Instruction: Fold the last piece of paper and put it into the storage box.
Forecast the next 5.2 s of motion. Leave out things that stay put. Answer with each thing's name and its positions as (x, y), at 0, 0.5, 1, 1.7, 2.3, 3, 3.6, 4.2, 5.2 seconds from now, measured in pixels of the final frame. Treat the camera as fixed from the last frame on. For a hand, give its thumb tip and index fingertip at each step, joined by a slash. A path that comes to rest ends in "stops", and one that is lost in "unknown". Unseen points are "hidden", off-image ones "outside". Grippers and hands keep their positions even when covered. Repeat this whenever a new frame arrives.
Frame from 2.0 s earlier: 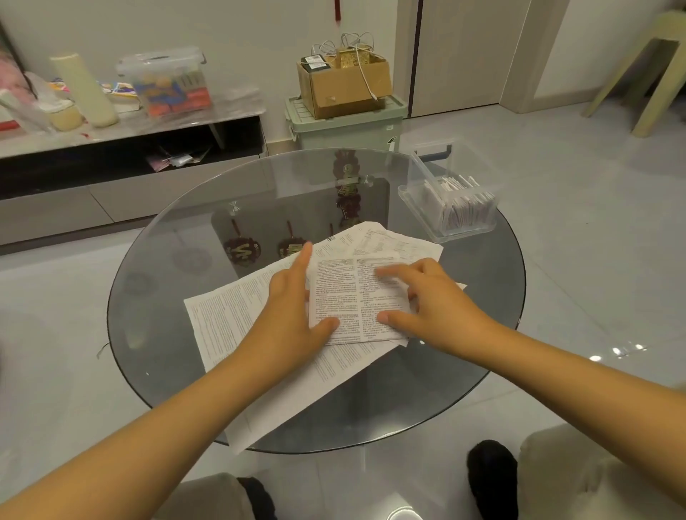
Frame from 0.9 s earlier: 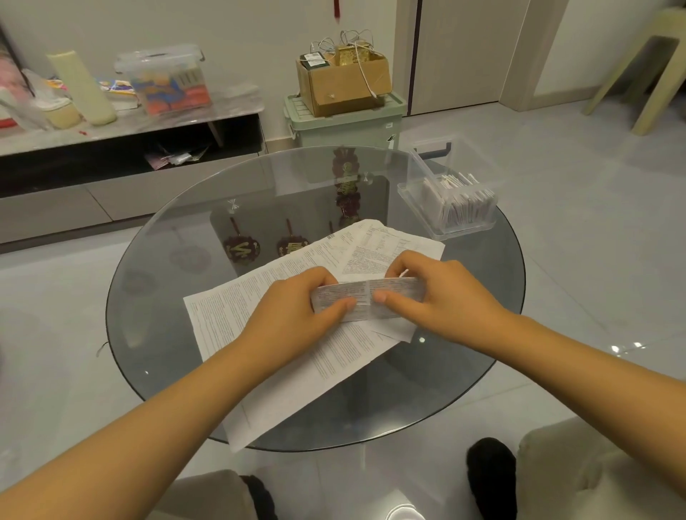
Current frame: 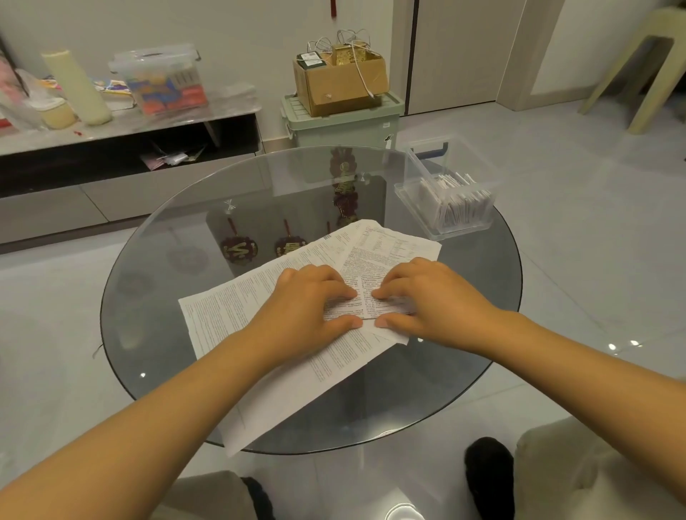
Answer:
small folded leaflet with dense print: (364, 297) (362, 282) (364, 285) (367, 273) (356, 263) (380, 247) (419, 196) (490, 145) (482, 159)
left hand: (367, 314)/(361, 286) (346, 278)/(347, 260) (365, 285)/(360, 273) (366, 259)/(370, 245) (359, 237)/(374, 226) (374, 232)/(379, 231) (413, 187)/(411, 187) (471, 166)/(479, 175) (467, 165)/(467, 193)
right hand: (369, 311)/(363, 281) (372, 274)/(369, 258) (370, 286)/(365, 273) (377, 248)/(371, 255) (367, 260)/(365, 253) (391, 232)/(395, 236) (428, 179)/(426, 185) (510, 142)/(505, 147) (500, 159)/(497, 165)

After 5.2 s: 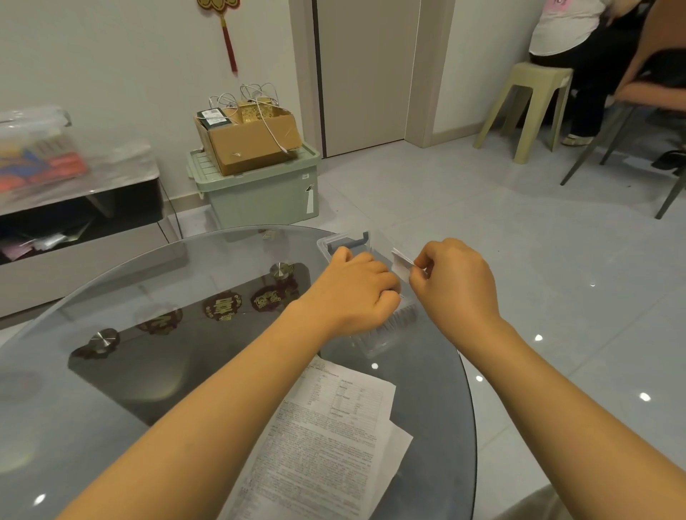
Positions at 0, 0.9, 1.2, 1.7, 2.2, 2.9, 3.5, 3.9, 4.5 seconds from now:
small folded leaflet with dense print: (405, 261) (405, 283) (408, 287) (403, 288) (397, 285) (408, 263) (400, 283) hidden hidden
left hand: (392, 283)/(396, 294) (388, 287)/(409, 277) (390, 287)/(415, 284) (390, 286)/(410, 281) (386, 288)/(398, 280) (389, 285)/(398, 298) (387, 288)/(397, 277) (388, 286)/(410, 282) (380, 287)/(407, 277)
right hand: (424, 261)/(421, 264) (417, 272)/(412, 276) (429, 272)/(419, 281) (418, 277)/(433, 284) (407, 278)/(428, 285) (422, 257)/(427, 268) (402, 266)/(413, 262) (417, 265)/(419, 276) (417, 267)/(411, 278)

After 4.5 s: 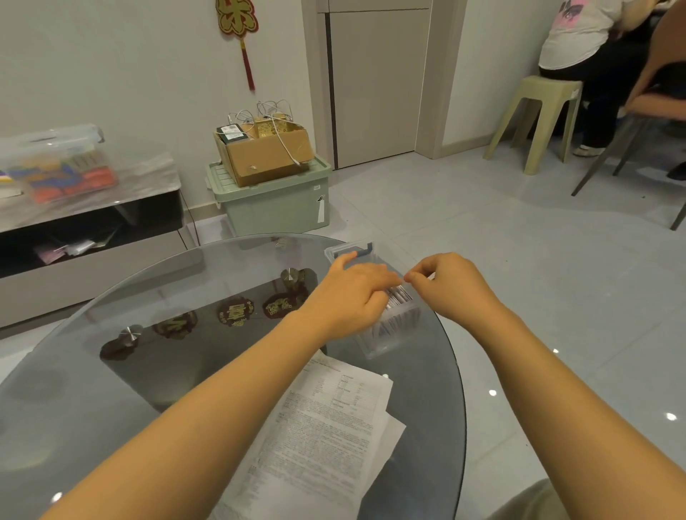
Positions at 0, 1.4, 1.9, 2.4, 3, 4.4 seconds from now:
medium printed leaflet with a table: (316, 437) (311, 454) (313, 467) (318, 464) (323, 473) (332, 472)
left hand: (379, 289)/(406, 282) (306, 516)/(309, 496) (282, 471)/(264, 435) (302, 493)/(275, 390) (312, 490)/(313, 470) outside/(336, 484)
right hand: (415, 272)/(410, 282) outside/(318, 508) (329, 450)/(326, 428) (332, 513)/(316, 405) (314, 519)/(320, 477) (345, 502)/(345, 508)

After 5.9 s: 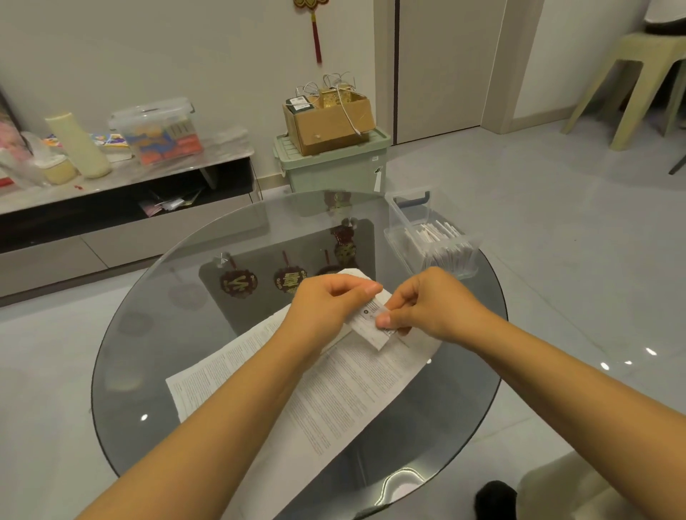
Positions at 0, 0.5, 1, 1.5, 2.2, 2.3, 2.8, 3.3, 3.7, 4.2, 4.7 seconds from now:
medium printed leaflet with a table: (372, 321) (405, 258) (472, 195) (463, 212) (456, 230) (456, 229) hidden hidden hidden hidden hidden
large printed instruction sheet: (322, 391) (322, 391) (322, 391) (322, 391) (322, 391) (322, 391) (322, 391) (322, 391) (317, 387) (311, 365) (311, 356)
left hand: (377, 283)/(382, 285) (406, 221)/(413, 215) (434, 210)/(442, 213) (452, 218)/(455, 235) (447, 222)/(457, 227) (446, 225)/(459, 229) (437, 214)/(455, 213) (337, 312)/(357, 309) (294, 357)/(316, 338) (310, 415)/(309, 358) (314, 500)/(324, 394)
right hand: (372, 320)/(378, 321) (410, 246)/(409, 254) (490, 193)/(479, 198) (474, 209)/(471, 207) (466, 220)/(463, 225) (471, 216)/(466, 223) (463, 209)/(452, 209) (378, 299)/(368, 292) (365, 356)/(359, 346) (382, 445)/(328, 378) (359, 425)/(344, 397)

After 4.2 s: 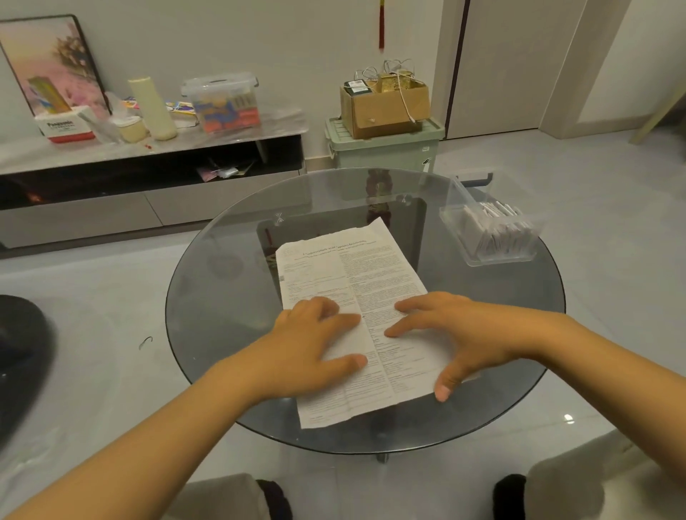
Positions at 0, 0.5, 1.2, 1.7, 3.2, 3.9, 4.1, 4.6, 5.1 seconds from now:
large printed instruction sheet: (359, 322) (361, 314) (343, 306) (349, 307) (360, 313) (352, 319) (351, 309) (359, 308) (361, 312)
left hand: (363, 357)/(362, 310) (364, 427)/(375, 343) (291, 293)/(304, 296) (322, 315)/(285, 251) (350, 350)/(366, 333) (313, 322)/(302, 271) (335, 324)/(340, 305) (382, 363)/(369, 325) (354, 343)/(364, 341)
right hand: (428, 394)/(380, 329) (407, 374)/(394, 348) (391, 297)/(378, 289) (388, 310)/(402, 250) (390, 320)/(393, 320) (396, 316)/(380, 275) (397, 322)/(388, 293) (417, 337)/(383, 319) (399, 327)/(398, 324)

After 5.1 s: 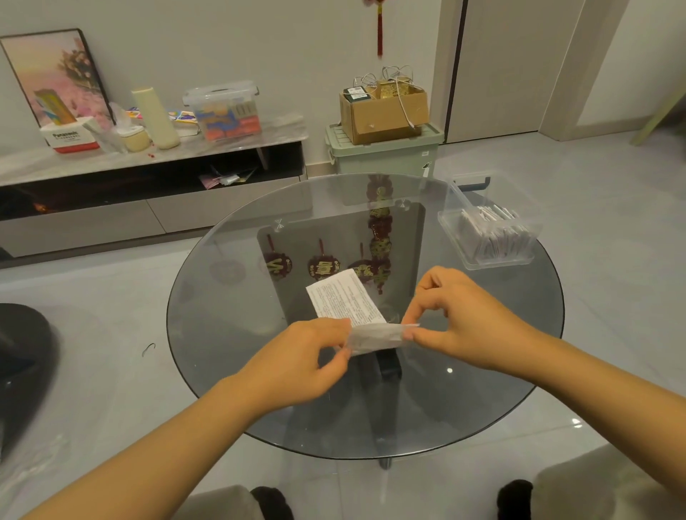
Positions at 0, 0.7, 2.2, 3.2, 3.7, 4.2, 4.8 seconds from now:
large printed instruction sheet: (359, 316) (353, 310) (356, 320) (409, 282) (485, 200) (535, 186) (524, 187)
left hand: (352, 347)/(363, 345) (346, 333)/(318, 259) (339, 326)/(346, 297) (388, 263)/(401, 268) (466, 187)/(473, 164) (510, 203)/(521, 218) (511, 203)/(502, 226)
right hand: (398, 331)/(396, 328) (372, 329)/(378, 269) (371, 323)/(359, 295) (422, 270)/(410, 271) (503, 188)/(497, 197) (552, 182)/(542, 179) (540, 182)/(528, 166)

